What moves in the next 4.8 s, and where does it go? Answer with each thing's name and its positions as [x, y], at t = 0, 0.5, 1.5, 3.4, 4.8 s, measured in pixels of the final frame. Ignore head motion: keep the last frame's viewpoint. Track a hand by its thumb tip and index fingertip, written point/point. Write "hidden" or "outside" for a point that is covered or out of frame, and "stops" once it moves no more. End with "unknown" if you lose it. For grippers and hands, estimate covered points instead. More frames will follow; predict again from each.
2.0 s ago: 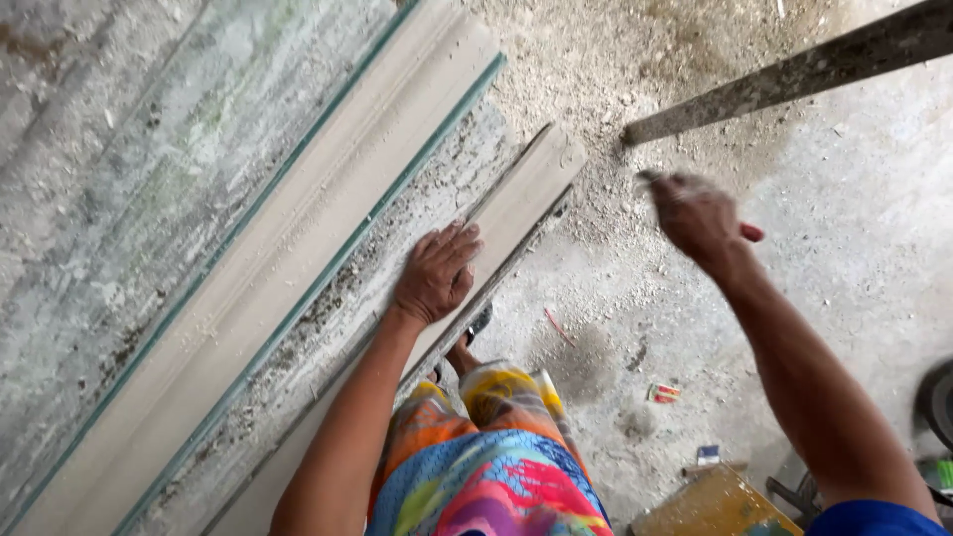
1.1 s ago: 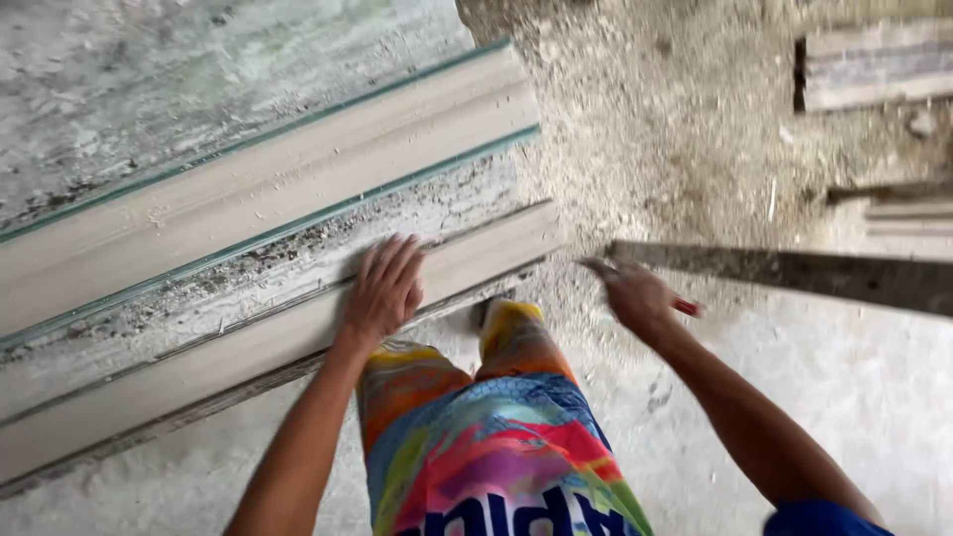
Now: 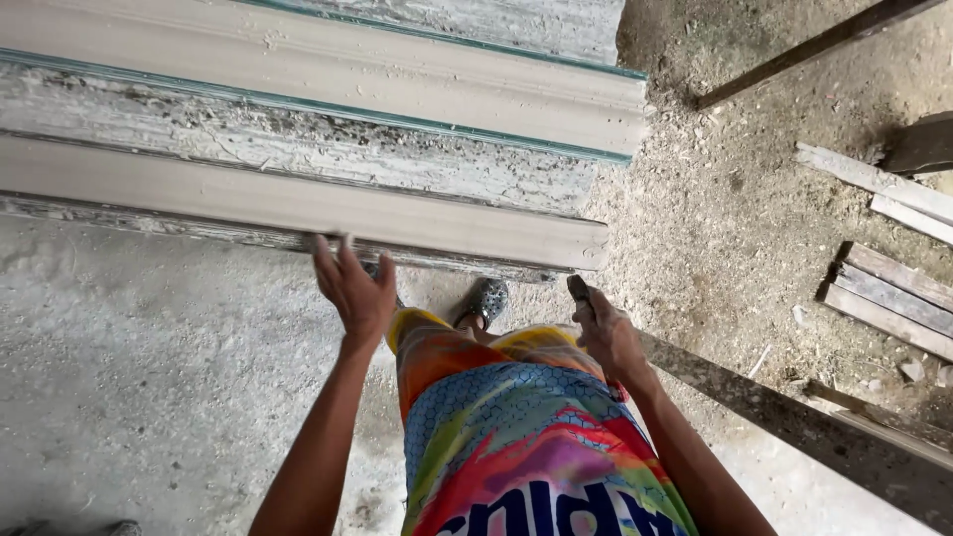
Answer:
scraper knife with red-tipped handle: [596, 328] [622, 286] [676, 298] outside hidden
left hand: [387, 251]/[342, 234] [426, 221]/[358, 195] [550, 208]/[513, 173] outside unknown
right hand: [584, 307]/[583, 298] [610, 262]/[607, 265] [668, 275]/[664, 277] outside unknown

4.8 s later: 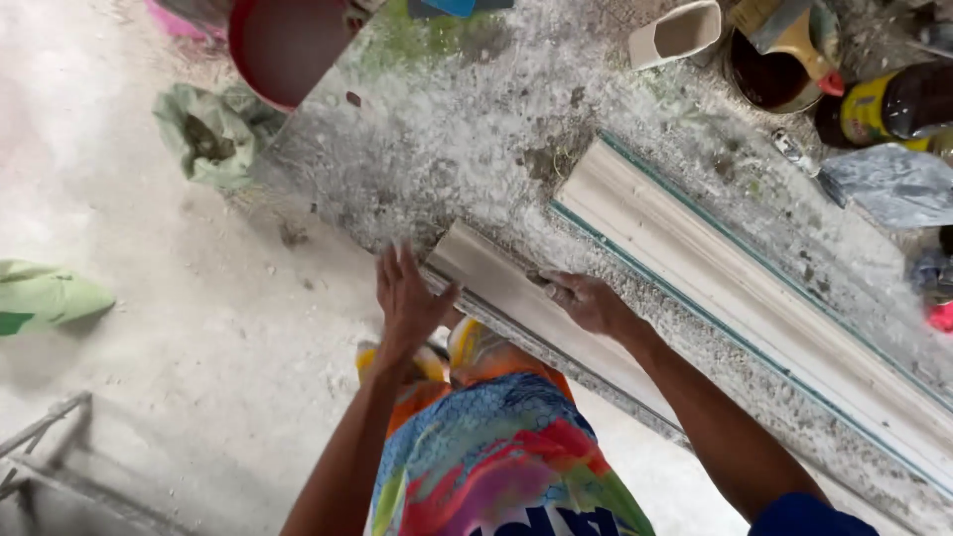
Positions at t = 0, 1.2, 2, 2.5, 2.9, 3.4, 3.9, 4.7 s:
scraper knife with red-tipped handle: [573, 298] [558, 284] [505, 249] [518, 256] [495, 233] [528, 255] [597, 313] [513, 231]
left hand: [457, 282]/[408, 238] [476, 261]/[414, 195] [474, 268]/[415, 198] [473, 268]/[416, 200] [469, 266]/[415, 197] [470, 265]/[415, 196] [477, 260]/[418, 193] [458, 255]/[435, 204]
right hand: [554, 286]/[544, 265] [526, 281]/[520, 262] [477, 238]/[473, 226] [493, 251]/[486, 238] [483, 224]/[487, 216] [511, 244]/[516, 246] [588, 301]/[578, 281] [500, 232]/[505, 227]

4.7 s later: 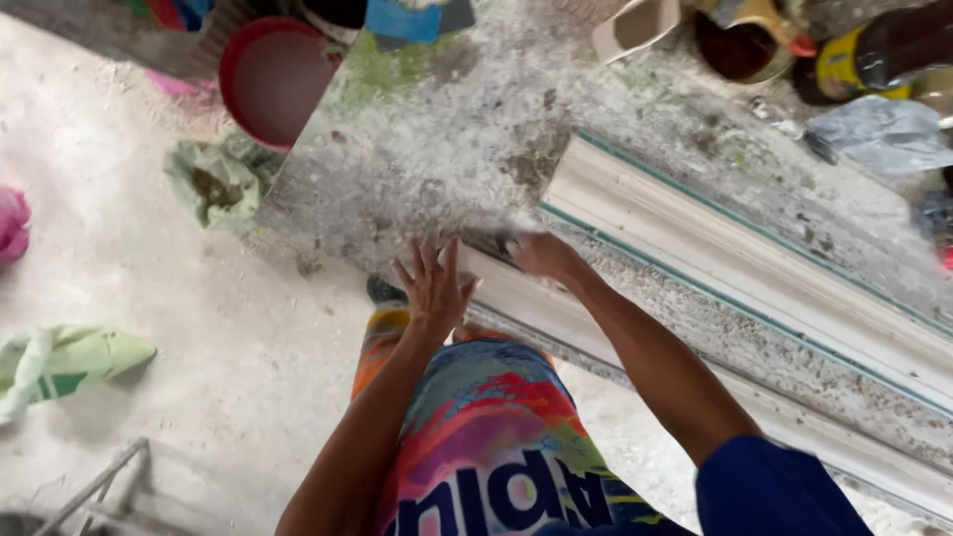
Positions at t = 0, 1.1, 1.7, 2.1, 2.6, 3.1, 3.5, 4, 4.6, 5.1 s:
scraper knife with red-tipped handle: [529, 250] [498, 231] [547, 359] [451, 337] [449, 289] [479, 215] [524, 239] [669, 333] [505, 233] [682, 337]
left hand: [479, 283]/[451, 237] [434, 270]/[427, 246] [448, 290]/[470, 258] [418, 272]/[444, 244] [403, 237]/[411, 224] [385, 243]/[415, 217] [394, 261]/[433, 224] [393, 282]/[435, 228] [406, 276]/[448, 227] [485, 315]/[518, 259]
right hand: [517, 253]/[520, 247] [485, 233]/[461, 208] [571, 326]/[554, 324] [494, 314]/[476, 313] [497, 274]/[506, 270] [514, 222]/[520, 243] [557, 254]/[550, 251] [692, 345]/[683, 330] [552, 250]/[551, 266] [714, 346]/[697, 338]

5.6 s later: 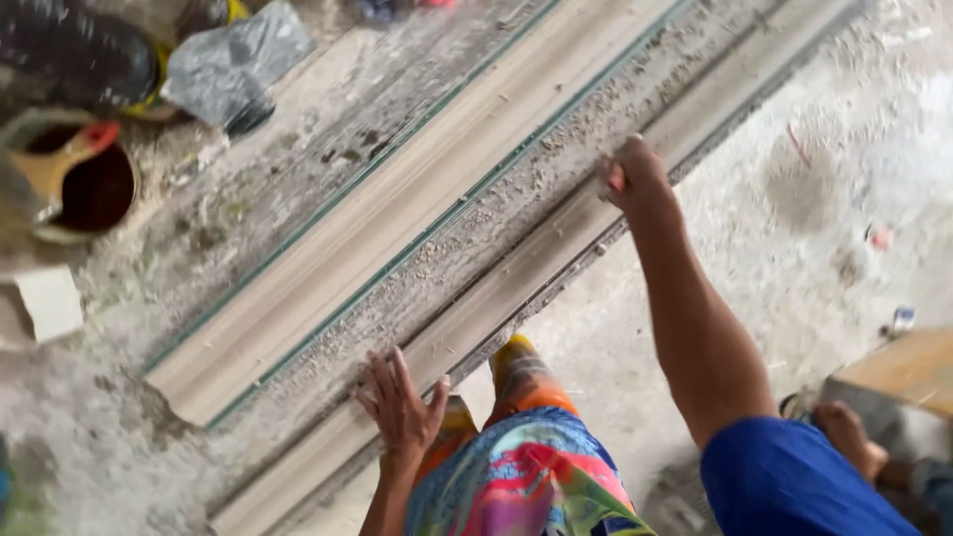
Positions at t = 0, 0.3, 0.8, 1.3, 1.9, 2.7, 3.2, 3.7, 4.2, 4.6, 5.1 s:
scraper knife with red-tipped handle: [621, 170] [665, 183] [676, 98] [645, 111] [683, 56] [577, 187] [374, 372] [362, 395] [367, 374] [549, 209] [762, 23]
left hand: [442, 380]/[391, 349] [463, 344]/[412, 345] [442, 345]/[410, 388] [445, 361]/[419, 355] [449, 306]/[437, 366] [447, 334]/[440, 369] [486, 313]/[463, 355] [474, 322]/[462, 354] [479, 321]/[465, 348] [496, 301]/[464, 345] [488, 302]/[462, 347]
right hand: [630, 135]/[614, 155] [631, 152]/[624, 148] [651, 134]/[629, 134] [629, 146]/[610, 149] [661, 93]/[637, 102] [557, 222]/[542, 222] [376, 392]/[374, 388] [359, 423]/[355, 419] [347, 402]/[366, 389] [513, 243]/[534, 231] [715, 65]/[714, 67]

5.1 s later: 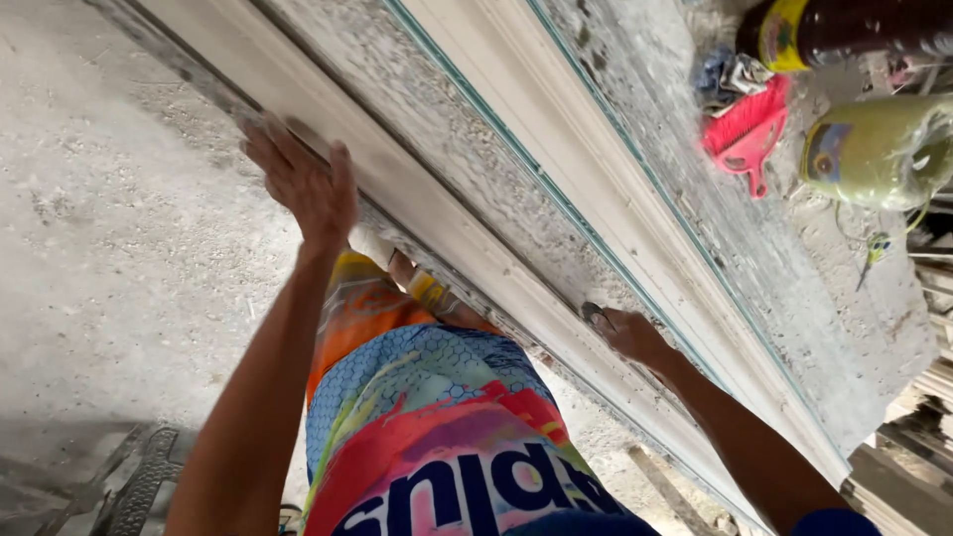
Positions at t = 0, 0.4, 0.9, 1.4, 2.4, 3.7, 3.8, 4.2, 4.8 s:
scraper knife with red-tipped handle: [625, 339] [525, 247] [650, 348] [641, 309] [685, 343] [797, 319] [809, 324] [729, 312] [729, 326]
left hand: [352, 147]/[277, 118] [487, 262]/[455, 218] [490, 268]/[460, 224] [503, 287]/[453, 251] [527, 304]/[485, 272] [542, 326]/[500, 300] [541, 326]/[498, 300] [510, 326]/[469, 300] [498, 324]/[486, 315]
right hand: [597, 316]/[591, 315] [505, 242]/[515, 237] [620, 336]/[630, 349] [611, 299]/[611, 301] [641, 337]/[653, 341] [778, 312]/[773, 307] [783, 316]/[776, 311] [726, 302]/[720, 313] [735, 326]/[721, 301]

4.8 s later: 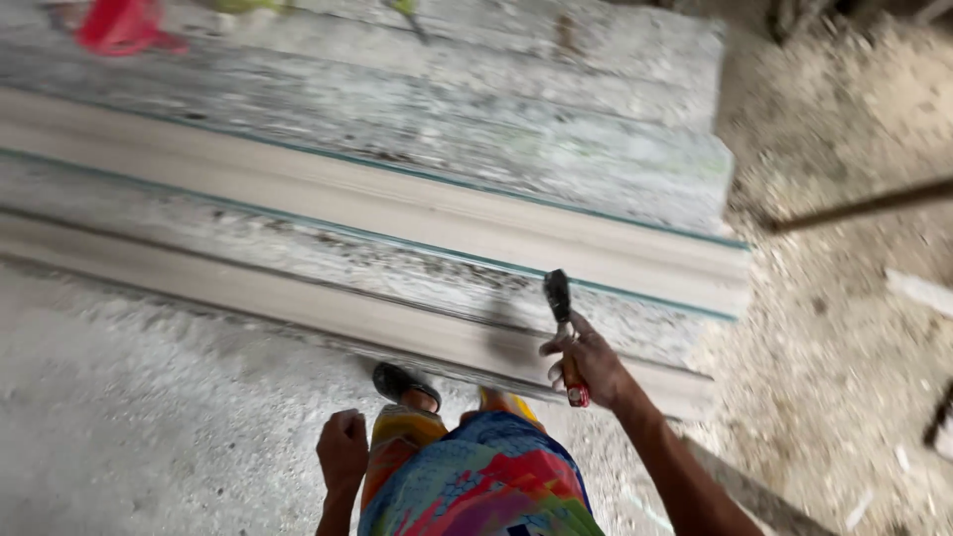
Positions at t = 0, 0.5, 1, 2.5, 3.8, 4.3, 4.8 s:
scraper knife with red-tipped handle: [566, 338] [409, 441] outside outside outside outside outside
red plastic hand brush: [122, 24] [122, 24] [122, 24] [122, 24] [122, 24] [122, 24] [262, 28]
left hand: [353, 417]/[346, 411] outside outside outside outside unknown
right hand: [559, 336]/[555, 313] [446, 407]/[450, 382] outside/[261, 526] outside [76, 378]/[107, 355] outside [189, 11]/[230, 40]

